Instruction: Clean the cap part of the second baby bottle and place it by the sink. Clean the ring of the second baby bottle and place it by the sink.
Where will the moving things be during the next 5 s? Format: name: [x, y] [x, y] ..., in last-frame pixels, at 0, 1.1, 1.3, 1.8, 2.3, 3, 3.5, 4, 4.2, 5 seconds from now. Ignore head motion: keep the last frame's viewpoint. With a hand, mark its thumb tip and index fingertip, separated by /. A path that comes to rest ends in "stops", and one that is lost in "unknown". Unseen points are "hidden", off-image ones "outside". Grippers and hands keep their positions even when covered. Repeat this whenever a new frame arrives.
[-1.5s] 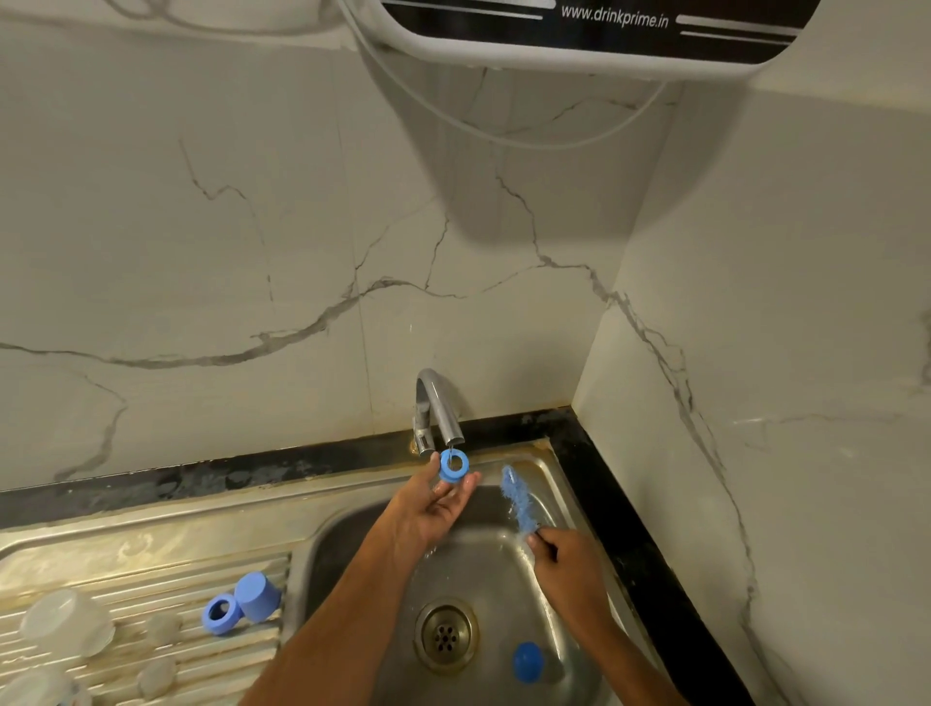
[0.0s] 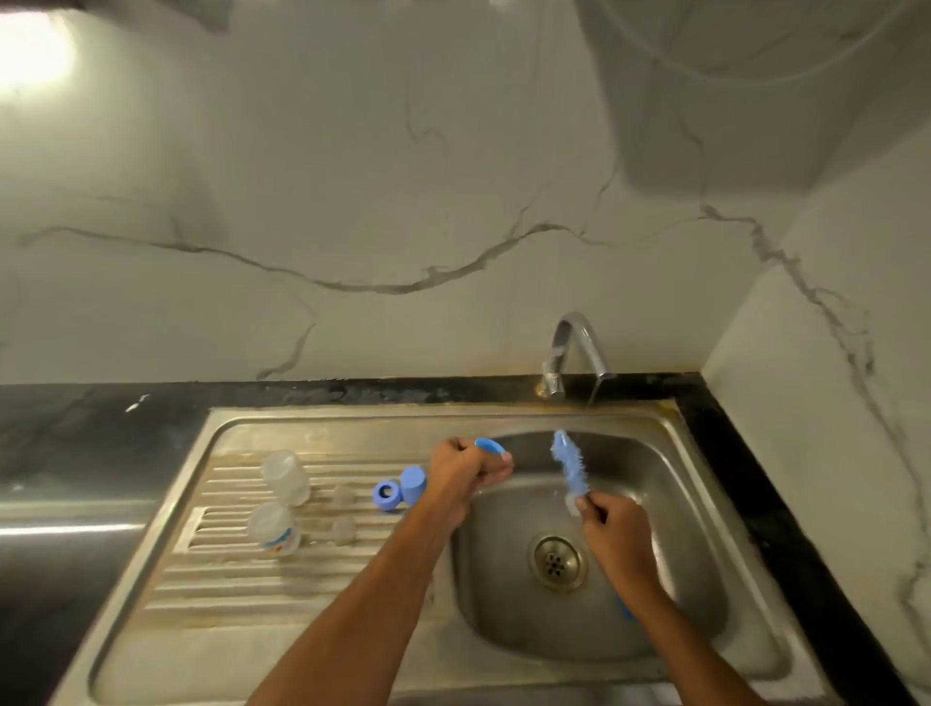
light blue bottle ring: [490, 447] [385, 543] [384, 541] [367, 550] stops
dark blue bottle cap: [628, 611] [628, 611] [628, 611] [628, 611] [628, 611] [583, 550] [554, 510] [546, 487] [542, 469] [556, 443]
blue and white bottle brush: [573, 472] [513, 512] [511, 508] [533, 501] [641, 505] [685, 520] [596, 450] [608, 438] [615, 452] [585, 458]
left hand: [508, 464]/[484, 453] [374, 567]/[374, 540] [372, 565]/[371, 539] [413, 527]/[411, 506] [563, 550]/[568, 528] [636, 601]/[640, 592] [565, 521]/[551, 506] [549, 477]/[540, 487] [535, 456]/[539, 469] [559, 427]/[569, 433]
right hand: [578, 505]/[590, 534] [516, 550]/[513, 576] [516, 545]/[515, 574] [536, 536]/[536, 561] [650, 537]/[648, 559] [696, 548]/[693, 551] [606, 473]/[602, 479] [617, 463]/[610, 467] [625, 474]/[611, 481] [595, 495]/[582, 470]

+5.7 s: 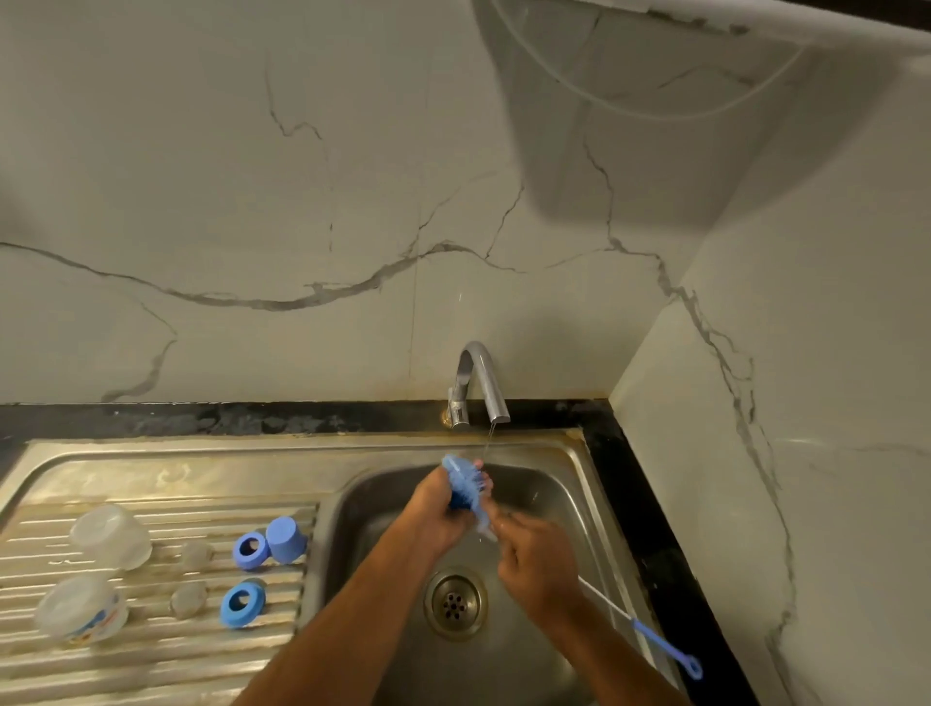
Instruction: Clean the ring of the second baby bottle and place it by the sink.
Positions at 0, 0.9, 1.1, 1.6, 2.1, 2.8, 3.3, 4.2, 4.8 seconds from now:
dark blue bottle cap: [458, 495] [470, 495] [475, 486] [466, 485] [471, 487] [471, 486] [476, 487] [474, 486] [467, 479]
blue and white bottle brush: [473, 495] [479, 496] [490, 483] [483, 491] [487, 489] [494, 484] [495, 482] [495, 484] [487, 505]
left hand: [468, 470]/[476, 473] [475, 467]/[481, 475] [473, 466]/[480, 475] [466, 451]/[476, 469] [470, 460]/[480, 470] [466, 465]/[470, 473] [453, 455]/[473, 477] stops
right hand: [501, 534]/[482, 492] [508, 539]/[484, 493] [514, 531]/[499, 480] [512, 535]/[489, 487] [515, 540]/[495, 489] [518, 535]/[503, 486] [515, 526]/[504, 481] [515, 516]/[505, 480] [515, 543]/[499, 491]

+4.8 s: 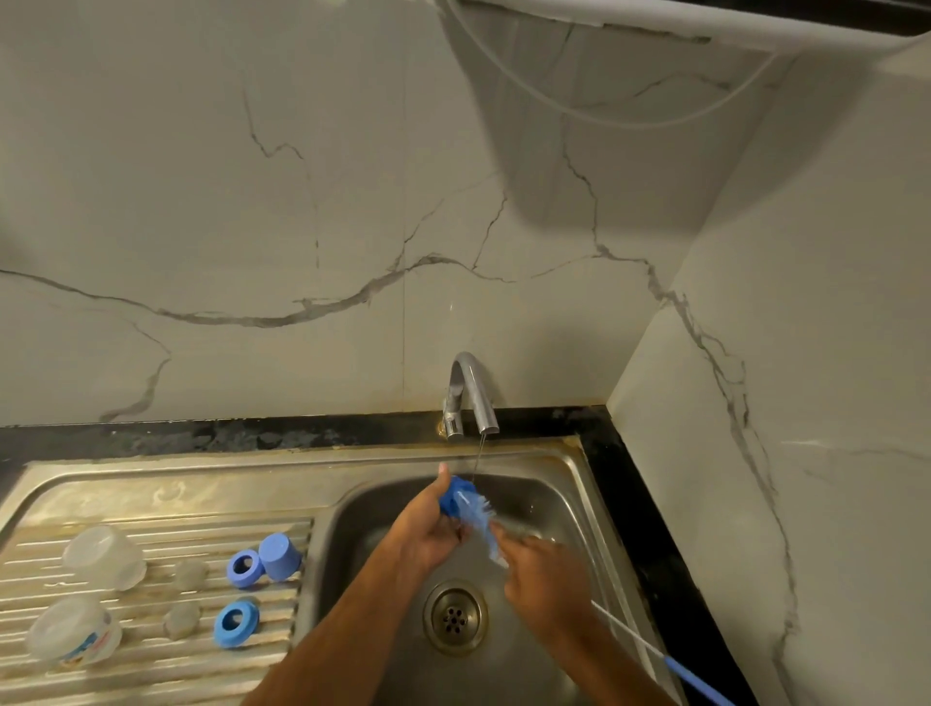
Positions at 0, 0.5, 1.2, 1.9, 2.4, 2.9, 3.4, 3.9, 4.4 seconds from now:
dark blue bottle cap: [455, 495] [452, 484] [463, 496] [457, 489] [452, 482] [456, 481] [457, 478] [465, 474] [467, 477]
blue and white bottle brush: [480, 520] [457, 521] [475, 528] [464, 519] [460, 515] [463, 514] [463, 513] [477, 507] [470, 509]
left hand: [451, 470]/[470, 485] [441, 480]/[451, 468] [450, 498]/[457, 483] [454, 483]/[466, 473] [450, 462]/[455, 473] [452, 474]/[459, 480] [450, 475]/[457, 475] [453, 476]/[458, 477] [456, 481]/[465, 480]
right hand: [509, 558]/[491, 505] [473, 544]/[458, 548] [487, 533]/[470, 537] [478, 528]/[461, 528] [473, 529]/[456, 535] [477, 522]/[459, 523] [476, 522]/[460, 529] [488, 522]/[473, 524] [481, 515]/[464, 517]

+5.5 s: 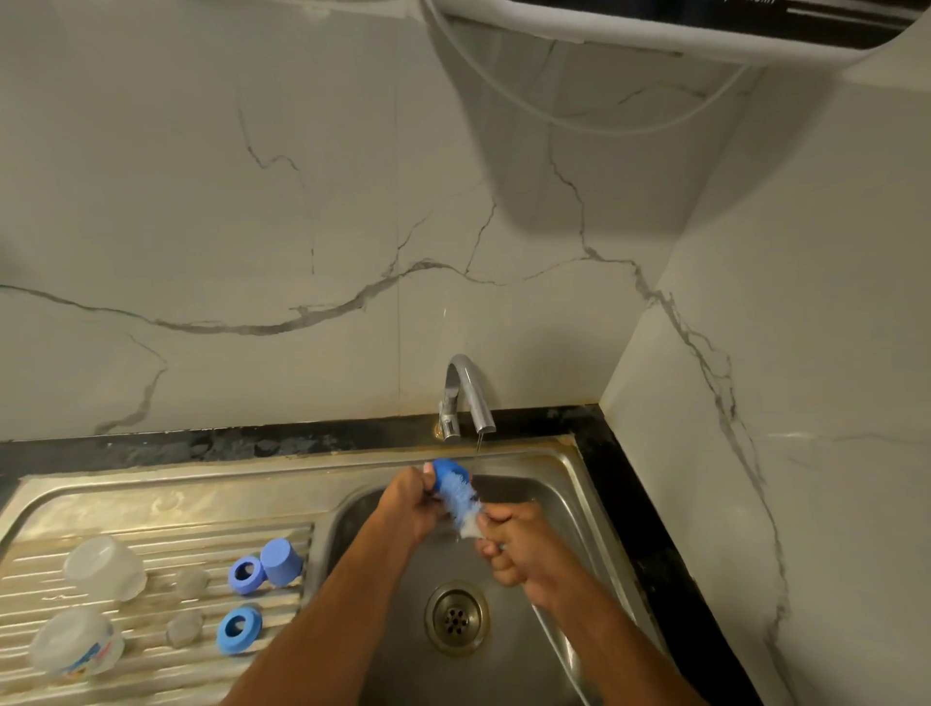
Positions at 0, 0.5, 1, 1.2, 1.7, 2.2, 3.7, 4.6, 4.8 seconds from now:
dark blue bottle cap: [448, 476] [454, 496] [467, 481] [476, 476] [470, 476] [468, 468] [466, 466] [469, 466] [476, 470]
blue and white bottle brush: [465, 509] [464, 493] [515, 501] [540, 504] [533, 504] stops
left hand: [447, 473]/[453, 474] [449, 489]/[450, 479] [458, 476]/[460, 471] [471, 480]/[474, 456] [458, 484]/[464, 457] [461, 465]/[464, 466] [485, 487]/[467, 455] stops
right hand: [478, 522]/[463, 522] [477, 525]/[470, 502] [521, 527]/[513, 541] [551, 533]/[540, 548] [539, 527]/[527, 539] [542, 527]/[531, 524] [542, 533]/[527, 534] stops

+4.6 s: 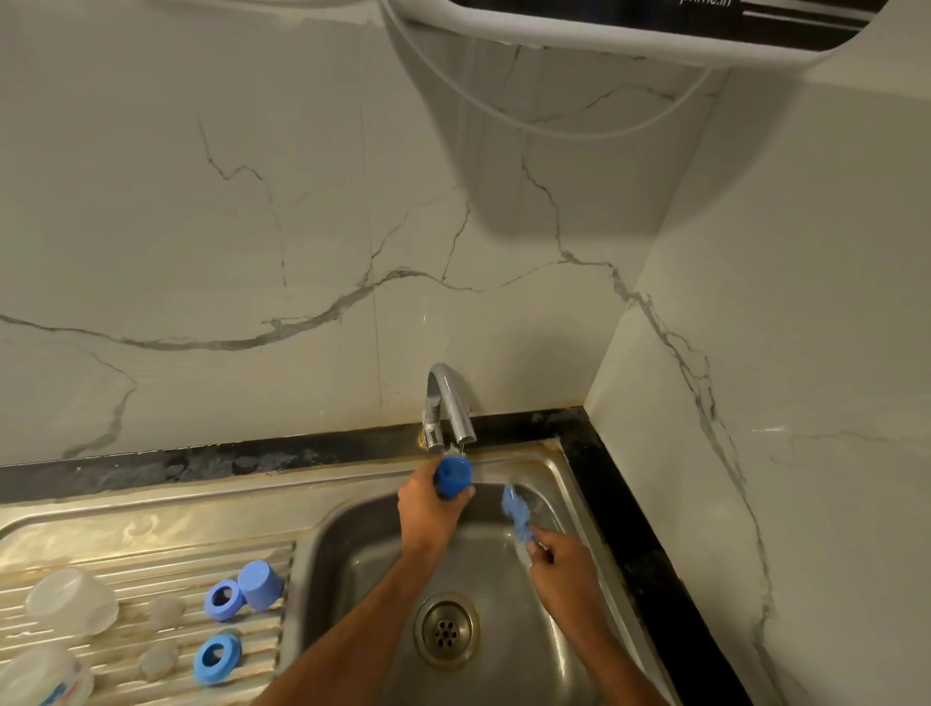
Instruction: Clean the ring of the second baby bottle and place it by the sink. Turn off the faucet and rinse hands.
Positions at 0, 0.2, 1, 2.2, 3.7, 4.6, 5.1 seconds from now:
dark blue bottle cap: [452, 476] [459, 479] [408, 507] [269, 635] [259, 643] stops
blue and white bottle brush: [518, 515] [518, 518] [476, 535] [390, 621] [585, 504] [612, 480] [625, 523]
left hand: [472, 494]/[453, 464] [472, 497]/[452, 467] [425, 523]/[405, 490] [254, 669]/[262, 622] [502, 550]/[497, 512] [502, 519]/[497, 493] [446, 497]/[463, 496]
right hand: [526, 544]/[515, 547] [526, 544]/[514, 546] [486, 561]/[471, 565] [397, 662]/[395, 642] [588, 541]/[597, 541] [615, 515]/[625, 502] [467, 484]/[454, 481]

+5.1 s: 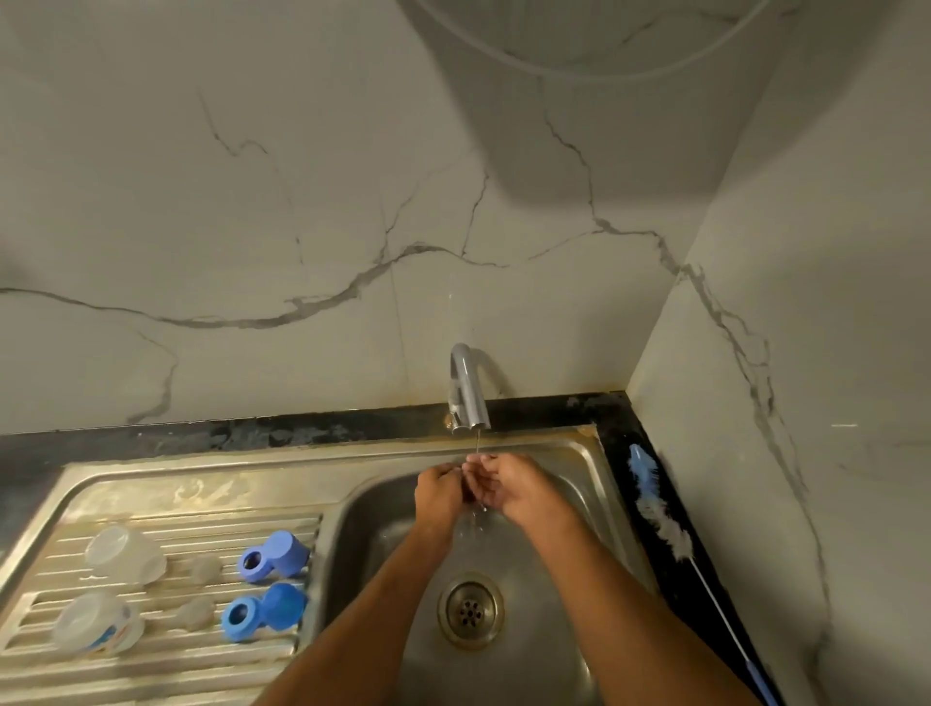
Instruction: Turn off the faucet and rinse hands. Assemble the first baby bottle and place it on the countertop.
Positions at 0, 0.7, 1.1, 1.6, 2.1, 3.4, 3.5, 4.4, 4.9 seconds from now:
lavender bottle ring: [255, 563] [255, 563] [255, 563] [255, 563] [255, 563] [246, 563] [250, 563] [301, 483] [487, 585]
clear bottle nipple: [204, 568] [204, 568] [204, 568] [204, 568] [204, 568] hidden hidden [234, 497] [317, 501]
left hand: [460, 478]/[477, 478] [450, 460]/[460, 455] [445, 427]/[454, 427] [460, 431]/[466, 429] [444, 490]/[449, 489] [188, 552]/[197, 541] [191, 555]/[201, 547] [219, 498]/[222, 484] [364, 538]/[370, 530]
right hand: [481, 466]/[467, 462] [456, 452]/[453, 444] [463, 462]/[461, 448] [467, 450]/[459, 444] [452, 488]/[445, 485] [222, 562]/[225, 560] [222, 566]/[223, 566] [263, 511]/[254, 475] [470, 586]/[475, 568]

